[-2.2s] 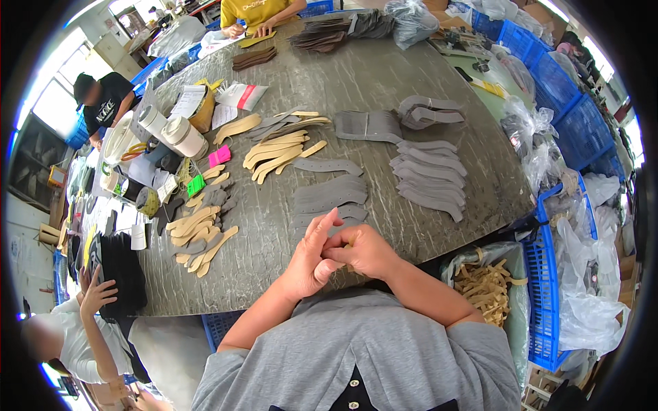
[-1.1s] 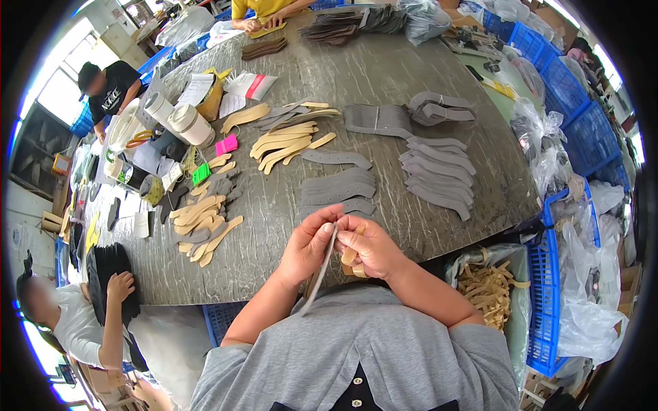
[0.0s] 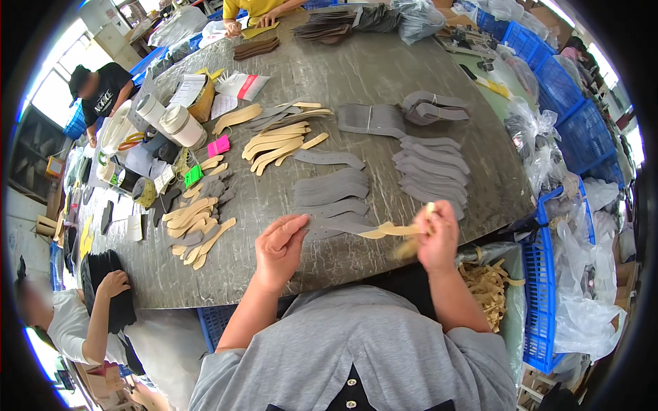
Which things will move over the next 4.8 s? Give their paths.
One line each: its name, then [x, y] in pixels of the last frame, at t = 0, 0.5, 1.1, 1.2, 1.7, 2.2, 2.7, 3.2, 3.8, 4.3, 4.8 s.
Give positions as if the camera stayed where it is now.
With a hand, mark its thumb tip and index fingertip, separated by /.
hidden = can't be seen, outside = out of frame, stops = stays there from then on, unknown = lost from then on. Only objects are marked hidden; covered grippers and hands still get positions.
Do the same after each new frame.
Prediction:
gray curved adhesive strip: [339, 226] [330, 250] [330, 252] [330, 252] [330, 249] [335, 249] [343, 249] [332, 260] [334, 231] stops
bunch of tan-backed strips: [297, 284] [289, 282] hidden hidden hidden hidden [293, 294] [273, 305] [275, 291] hidden hidden
tan backing paper: [403, 231] [483, 258] hidden hidden hidden hidden hidden hidden hidden hidden hidden
small tan backing paper scrap: hidden [351, 265] hidden hidden hidden [364, 250] hidden hidden hidden hidden hidden
left hand: [306, 229]/[307, 218] [311, 237]/[312, 230] [310, 245]/[308, 241] [310, 245]/[308, 242] [309, 244]/[306, 242] [309, 243]/[306, 243] [311, 246]/[310, 241] [300, 246]/[298, 246] [301, 236]/[299, 235] stops
right hand: [434, 215]/[432, 213] [485, 260]/[491, 254] [347, 266]/[349, 263] [347, 265]/[350, 264] [348, 263]/[351, 257] [370, 241]/[375, 243] [493, 274]/[492, 271] [369, 282]/[368, 259] [368, 225]/[372, 211] stops

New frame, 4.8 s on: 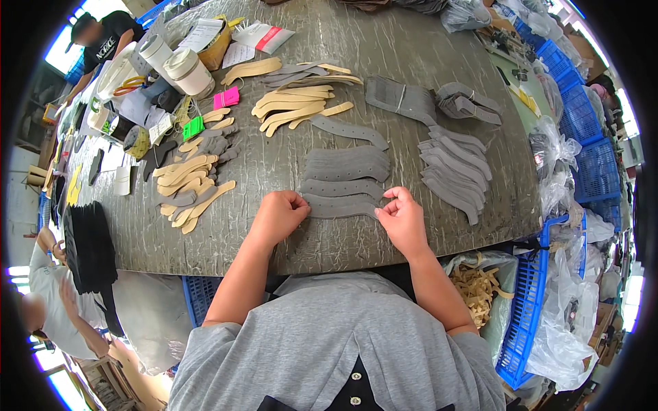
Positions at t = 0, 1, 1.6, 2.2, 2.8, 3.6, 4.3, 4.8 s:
gray curved adhesive strip: hidden hidden hidden hidden [337, 233] [344, 203] [338, 202] [329, 204]
bunch of tan-backed strips: hidden hidden hidden hidden [317, 278] [268, 259] hidden hidden
left hand: [305, 209]/[302, 209] [309, 210]/[308, 207] [371, 248]/[360, 183] [370, 266]/[365, 193] [336, 213]/[359, 200] [301, 201]/[298, 203] [303, 201]/[298, 199] [307, 200]/[301, 197]
right hand: [378, 211]/[386, 197] [346, 214]/[343, 206] [346, 237]/[347, 230] [338, 241]/[339, 235] [342, 231]/[337, 234] [403, 198]/[407, 198] [372, 206]/[379, 201] [361, 216]/[351, 203]

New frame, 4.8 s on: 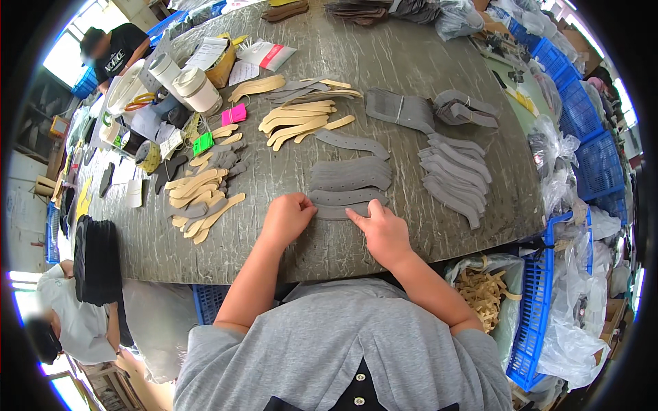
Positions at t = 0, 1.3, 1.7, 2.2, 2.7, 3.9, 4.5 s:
tan backing paper: hidden hidden hidden [366, 268] [378, 229] [393, 212] hidden
left hand: [313, 210]/[308, 208] [378, 261]/[372, 195] [369, 263]/[371, 198] [354, 240]/[372, 198] [341, 225]/[339, 219] [313, 209]/[308, 211] [327, 215]/[322, 218]
right hand: [366, 224]/[356, 212] [343, 248]/[347, 240] [344, 246]/[344, 242] [347, 242]/[346, 243] [390, 208]/[385, 208] [384, 214]/[390, 208] [370, 223]/[367, 215]

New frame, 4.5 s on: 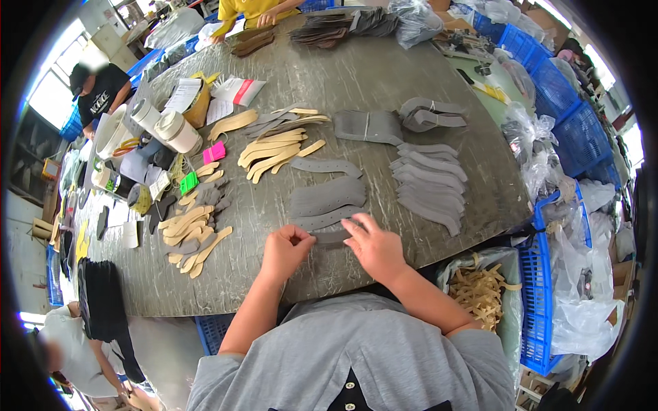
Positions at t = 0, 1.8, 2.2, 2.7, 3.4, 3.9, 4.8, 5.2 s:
gray curved adhesive strip: hidden [359, 241] [319, 221] [281, 268] [332, 255] [331, 258] [310, 262] [321, 259]
row of gray perforated pieces: [328, 200] [328, 200] [328, 200] [315, 227] [328, 221] stops
bunch of tan-backed strips: hidden [293, 285] [275, 285] [278, 298] [282, 315] [278, 323] [280, 319] [280, 316]
left hand: [311, 237]/[306, 241] [317, 242]/[313, 240] [275, 230]/[271, 228] [246, 278]/[239, 281] [298, 264]/[295, 267] stops
right hand: [352, 240]/[348, 232] [434, 223]/[435, 222] [459, 241]/[461, 240] [326, 244]/[323, 205] [367, 244]/[371, 240] [366, 247]/[368, 242] [331, 263]/[327, 253] [345, 255]/[345, 248]

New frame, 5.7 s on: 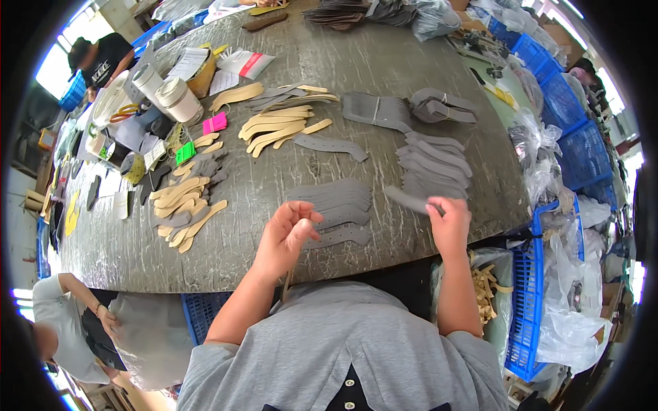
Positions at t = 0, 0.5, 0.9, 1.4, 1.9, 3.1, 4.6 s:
gray curved adhesive strip: hidden hidden [319, 260] [319, 258] [339, 261] [331, 237] [421, 200]
tan backing paper: hidden hidden hidden hidden [343, 226] [379, 228] hidden
left hand: [312, 221]/[315, 211] [361, 281]/[353, 207] [314, 209]/[334, 206] [321, 236]/[323, 212] [328, 245]/[340, 232] [297, 240]/[292, 239] [358, 271]/[348, 204]
right hand: [427, 208]/[428, 200] [326, 262]/[331, 252] [334, 238]/[333, 242] [351, 230]/[352, 228] [350, 227]/[349, 228] [363, 234]/[369, 230] [325, 261]/[330, 250]

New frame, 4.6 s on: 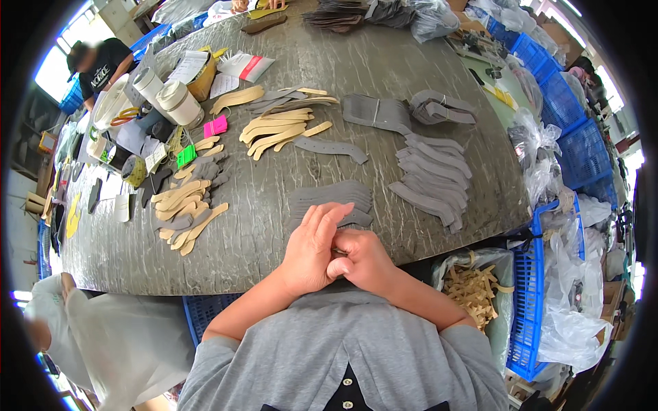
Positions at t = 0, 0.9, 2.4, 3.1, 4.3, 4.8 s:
gray curved adhesive strip: hidden [329, 269] [331, 221] [324, 222] [418, 201] [426, 212]
bunch of tan-backed strips: hidden hidden [270, 285] hidden [287, 289] hidden
left hand: [359, 272]/[348, 206] [338, 241]/[345, 227] [297, 227]/[294, 227] [298, 227]/[294, 227] [310, 222]/[304, 205] [356, 275]/[347, 208]
right hand: [326, 263]/[331, 252] [348, 231]/[341, 231] [366, 218]/[371, 216] [358, 225]/[352, 216] [411, 209]/[410, 202] [323, 261]/[328, 254]

